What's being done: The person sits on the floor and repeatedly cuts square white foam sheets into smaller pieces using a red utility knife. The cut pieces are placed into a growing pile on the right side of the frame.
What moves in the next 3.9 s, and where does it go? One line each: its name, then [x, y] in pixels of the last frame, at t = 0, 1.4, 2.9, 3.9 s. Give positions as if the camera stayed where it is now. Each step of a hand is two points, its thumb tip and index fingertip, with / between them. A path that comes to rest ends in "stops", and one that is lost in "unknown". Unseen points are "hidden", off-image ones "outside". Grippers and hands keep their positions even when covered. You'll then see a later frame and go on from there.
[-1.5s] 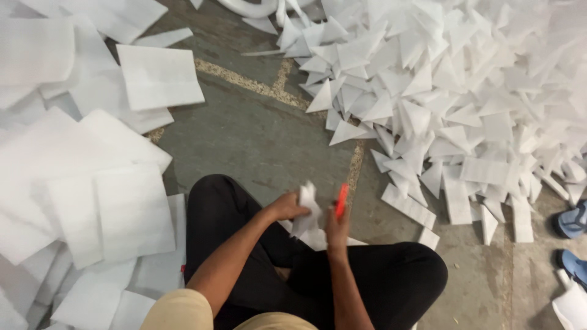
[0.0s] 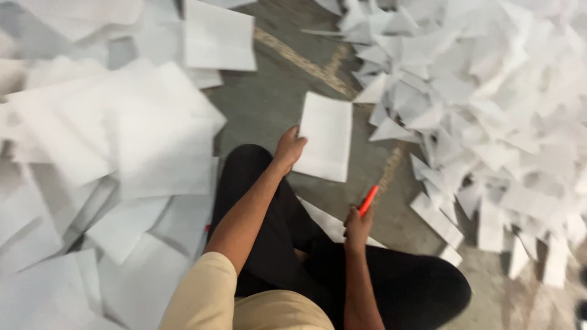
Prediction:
red utility knife: [368, 201] [339, 150] [428, 224] [328, 165]
rectangular white foam sheet: [325, 138] [325, 161] stops
narrow white foam strip: hidden hidden [474, 204] [483, 302]
left hand: [303, 140]/[302, 129] [318, 173]/[323, 152] [323, 178]/[331, 173] [311, 161]/[316, 150]
right hand: [353, 207]/[355, 204] [333, 164]/[341, 146] [412, 213]/[411, 214] [323, 181]/[330, 161]

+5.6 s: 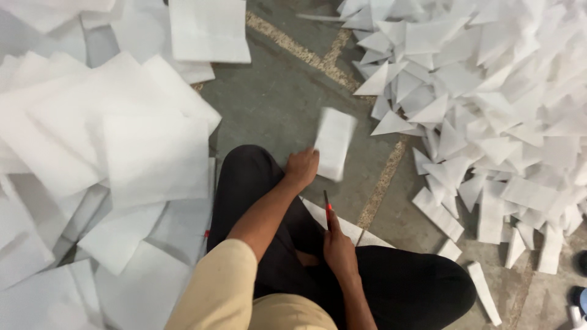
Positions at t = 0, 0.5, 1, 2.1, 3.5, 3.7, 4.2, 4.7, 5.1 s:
red utility knife: [329, 211] [334, 204] [324, 166] [373, 188] [372, 178] [480, 167] [419, 150] [395, 188] [399, 185]
rectangular white foam sheet: [334, 144] [324, 168] [329, 169] [343, 170] [349, 176] hidden hidden hidden hidden
square white foam sheet: [158, 159] [158, 159] [158, 159] [158, 159] [158, 159] [158, 159] [159, 84] [345, 167] [343, 191]
left hand: [312, 161]/[313, 158] [320, 165]/[327, 159] [306, 157]/[309, 153] [317, 164]/[316, 141] [283, 152]/[277, 135] [173, 159]/[134, 140] [133, 109]/[90, 92] [296, 168]/[290, 145] [322, 149]/[322, 148]
right hand: [329, 233]/[334, 208] [329, 225]/[339, 202] [320, 185]/[327, 163] [363, 196]/[367, 191] [405, 177]/[388, 168] [504, 164]/[481, 150] [399, 151]/[405, 140] [387, 182]/[386, 180] [375, 182]/[370, 184]

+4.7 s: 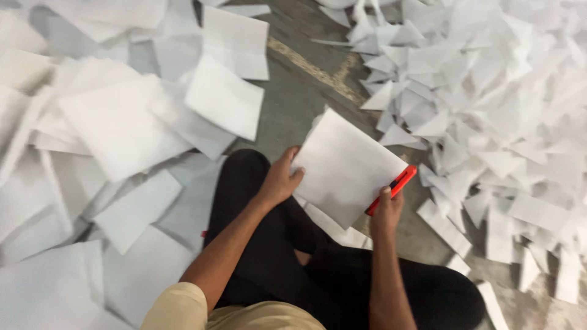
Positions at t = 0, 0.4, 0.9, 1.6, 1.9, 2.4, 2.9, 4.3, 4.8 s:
red utility knife: [394, 188] [399, 187] [416, 188] [327, 157] [328, 135] [327, 132] [325, 181] [322, 133] [321, 226]
square white foam sheet: [347, 167] [346, 192] [334, 167] [325, 156] [324, 160] stops
left hand: [301, 167]/[296, 147] [326, 153]/[326, 154] [300, 150]/[287, 143] [309, 180]/[310, 147] [309, 167]/[312, 151] [311, 166]/[313, 152] [308, 182]/[311, 151] stops
right hand: [386, 182]/[386, 181] [376, 183]/[371, 185] [399, 187]/[403, 184] [323, 176]/[331, 155] [326, 152]/[331, 132] [326, 149]/[331, 131] [325, 195]/[327, 177] [321, 149]/[324, 133] [323, 244]/[326, 221]

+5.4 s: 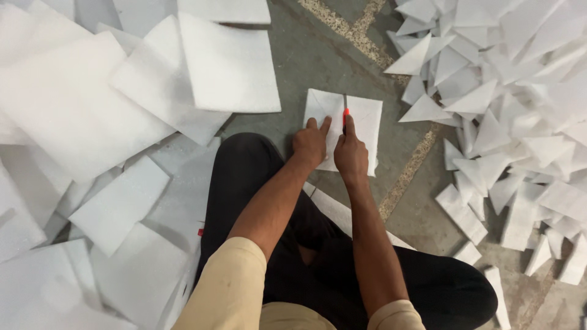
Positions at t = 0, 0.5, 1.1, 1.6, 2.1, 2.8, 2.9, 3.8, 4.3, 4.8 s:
red utility knife: [347, 117] [340, 186] [343, 162] [345, 109] [331, 201] [384, 151] [377, 149] [362, 182] [364, 186] [381, 203]
square white foam sheet: [342, 132] [342, 132] [341, 128] [340, 124] [340, 124] [348, 148] [346, 148] [342, 165] [346, 190] [347, 230]
left hand: [326, 156]/[327, 115] [328, 156]/[328, 115] [323, 148]/[331, 115] [322, 143]/[331, 108] [326, 149]/[333, 111] [340, 136]/[335, 120] [350, 138]/[347, 125] [342, 147]/[342, 133] [338, 199]/[342, 174] [356, 229]/[360, 193]
right hand: [342, 136]/[350, 114] [340, 206]/[344, 184] [339, 182]/[349, 161] [341, 126]/[349, 106] [332, 221]/[341, 199] [370, 155]/[371, 150] [362, 157]/[360, 154] [344, 186]/[360, 177] [345, 200]/[360, 186] [376, 210]/[386, 201]

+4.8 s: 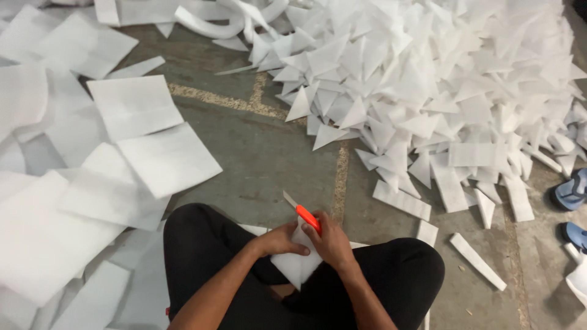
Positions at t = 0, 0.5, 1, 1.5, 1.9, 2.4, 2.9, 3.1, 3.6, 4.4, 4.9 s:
red utility knife: [307, 217] [377, 200] [349, 200] [331, 196] [318, 196] [261, 170] [250, 152] [257, 169] [280, 234] [252, 151] [267, 197]
square white foam sheet: [297, 255] [379, 132] hidden hidden hidden hidden hidden hidden hidden hidden hidden
square white foam sheet: [170, 159] [170, 159] [170, 159] [245, 165] [263, 178] [267, 179] [266, 182] [266, 182] [271, 177] [265, 178] [265, 178]
left hand: [306, 251]/[302, 220] [350, 138]/[377, 111] [229, 181]/[219, 144] [247, 190]/[252, 178] [256, 204]/[246, 173] [257, 204]/[247, 167] [258, 207]/[247, 169] [258, 207]/[248, 169] [261, 199]/[248, 177] [255, 200]/[248, 168] [255, 202]/[249, 169]
right hand: [304, 223]/[313, 215] [367, 203]/[363, 200] [334, 203]/[337, 203] [320, 205]/[325, 197] [312, 209]/[315, 197] [265, 188]/[263, 166] [254, 167]/[251, 150] [261, 182]/[258, 165] [287, 254]/[282, 228] [256, 168]/[254, 149] [271, 211]/[269, 192]

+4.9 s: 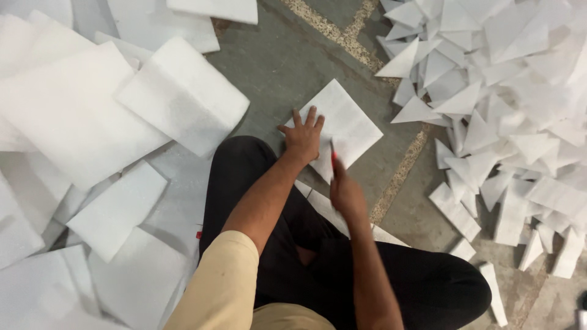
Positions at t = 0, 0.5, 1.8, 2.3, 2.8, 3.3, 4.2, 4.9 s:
red utility knife: [334, 159] [337, 170] [336, 193] [340, 121] [337, 168] [379, 165] [352, 154] [353, 179]
square white foam sheet: [332, 131] [335, 131] [336, 130] [336, 135] [335, 133] [346, 139] [350, 141] [334, 142]
left hand: [314, 156]/[321, 117] [322, 157]/[320, 120] [319, 142]/[319, 140] [320, 140]/[326, 120] [320, 142]/[327, 119] [328, 135]/[325, 118] [350, 139]/[346, 123] [324, 136]/[321, 123]
right hand: [333, 177]/[337, 155] [335, 190]/[343, 167] [334, 216]/[342, 192] [335, 141]/[344, 119] [336, 185]/[340, 165] [369, 180]/[371, 173] [349, 154]/[345, 145] [336, 182]/[347, 181]

